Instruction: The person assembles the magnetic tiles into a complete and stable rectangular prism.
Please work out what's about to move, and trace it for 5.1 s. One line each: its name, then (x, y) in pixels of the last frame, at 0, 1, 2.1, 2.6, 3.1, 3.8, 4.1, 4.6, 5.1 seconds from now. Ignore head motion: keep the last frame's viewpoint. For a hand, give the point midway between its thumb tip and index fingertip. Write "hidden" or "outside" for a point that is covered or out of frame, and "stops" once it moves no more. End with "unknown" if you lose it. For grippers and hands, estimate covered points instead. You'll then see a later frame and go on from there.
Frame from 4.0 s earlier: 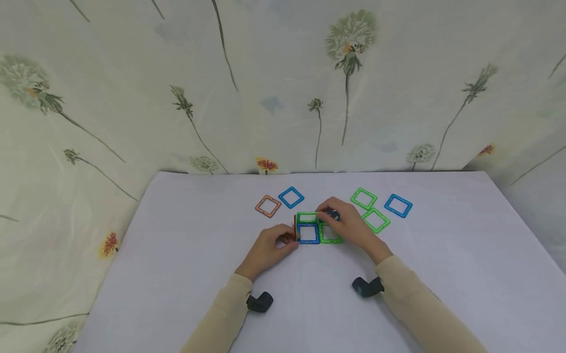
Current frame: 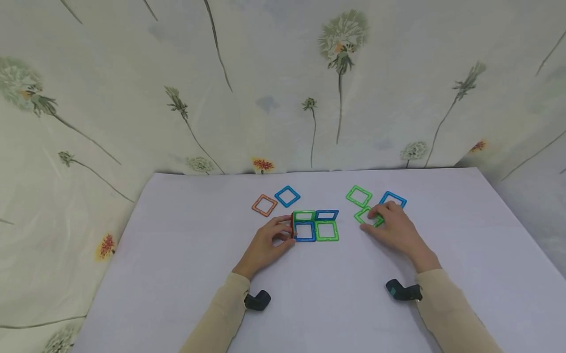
green square magnetic tile: (368, 217) (369, 213) (365, 217) (359, 220) (353, 223) (348, 226) (346, 226) stops
right hand: (373, 221) (381, 212) (373, 214) (367, 219) (362, 222) (358, 224) (357, 224) stops

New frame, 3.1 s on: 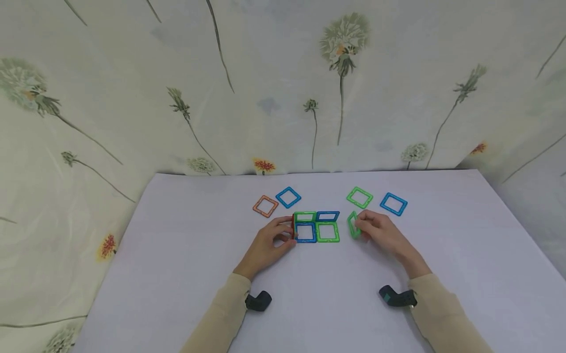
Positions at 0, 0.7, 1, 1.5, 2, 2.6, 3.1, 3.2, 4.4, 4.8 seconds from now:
green square magnetic tile: (354, 225) (349, 227) (347, 227) stops
right hand: (363, 223) (359, 225) (357, 225) (355, 225) (354, 225) (353, 226) (352, 226) (352, 226) (357, 221) (374, 213)

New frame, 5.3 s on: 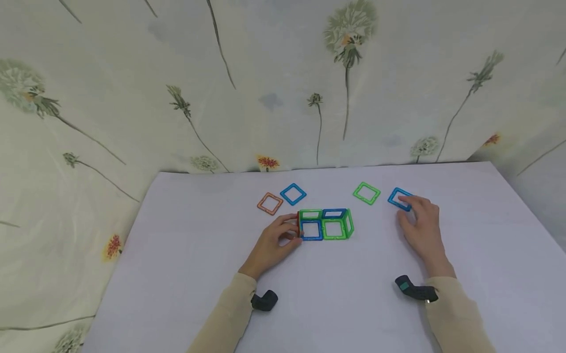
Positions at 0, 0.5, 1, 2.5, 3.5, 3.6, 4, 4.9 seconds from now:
blue square magnetic tile: (402, 199) (402, 200) (401, 207) (399, 193) (381, 196) (380, 196) (368, 202) (346, 213)
right hand: (405, 205) (407, 205) (404, 211) (417, 194) (401, 193) (399, 193) (389, 199) (367, 210)

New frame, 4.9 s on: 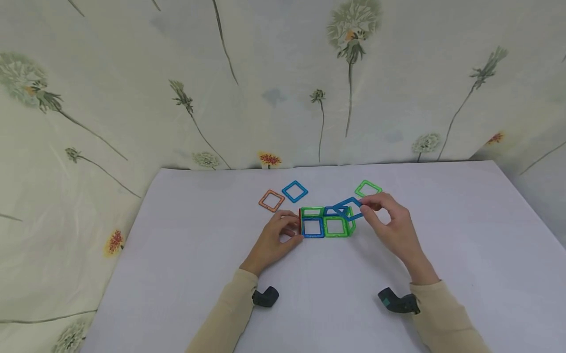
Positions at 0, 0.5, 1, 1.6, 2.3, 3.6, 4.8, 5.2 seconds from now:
blue square magnetic tile: (348, 210) (338, 217) (330, 223) (317, 229) (314, 233) stops
right hand: (369, 206) (357, 213) (345, 220) (335, 227) (330, 230) (325, 232) stops

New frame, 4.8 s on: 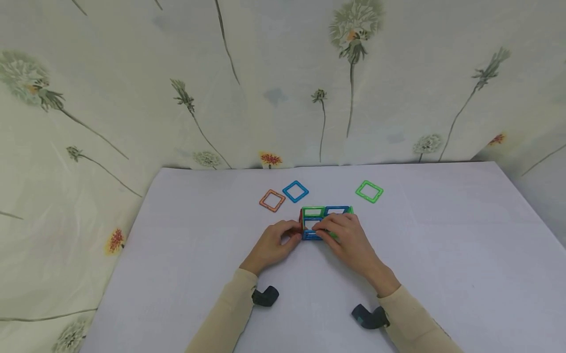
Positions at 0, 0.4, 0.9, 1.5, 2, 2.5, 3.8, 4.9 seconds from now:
right hand: (325, 231) (325, 230) (324, 230) (325, 230) (325, 230) (339, 218) (381, 198) (376, 198)

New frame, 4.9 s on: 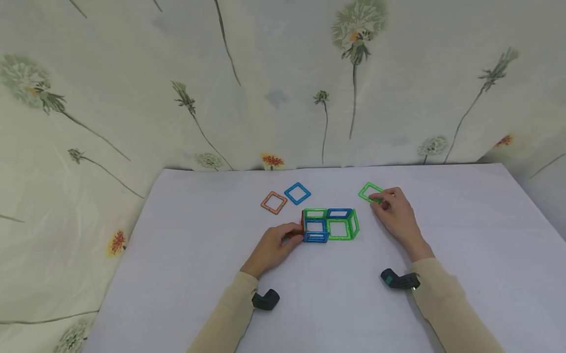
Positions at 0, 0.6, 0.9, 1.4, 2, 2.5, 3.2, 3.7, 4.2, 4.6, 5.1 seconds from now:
green square magnetic tile: (371, 193) (372, 194) (369, 195) (369, 196) (377, 198) (378, 198) (377, 198) (374, 202) (369, 211) (367, 212) (356, 221)
right hand: (379, 200) (380, 201) (381, 200) (385, 198) (397, 198) (399, 196) (399, 194) (397, 199) (392, 205) (388, 207) (377, 214)

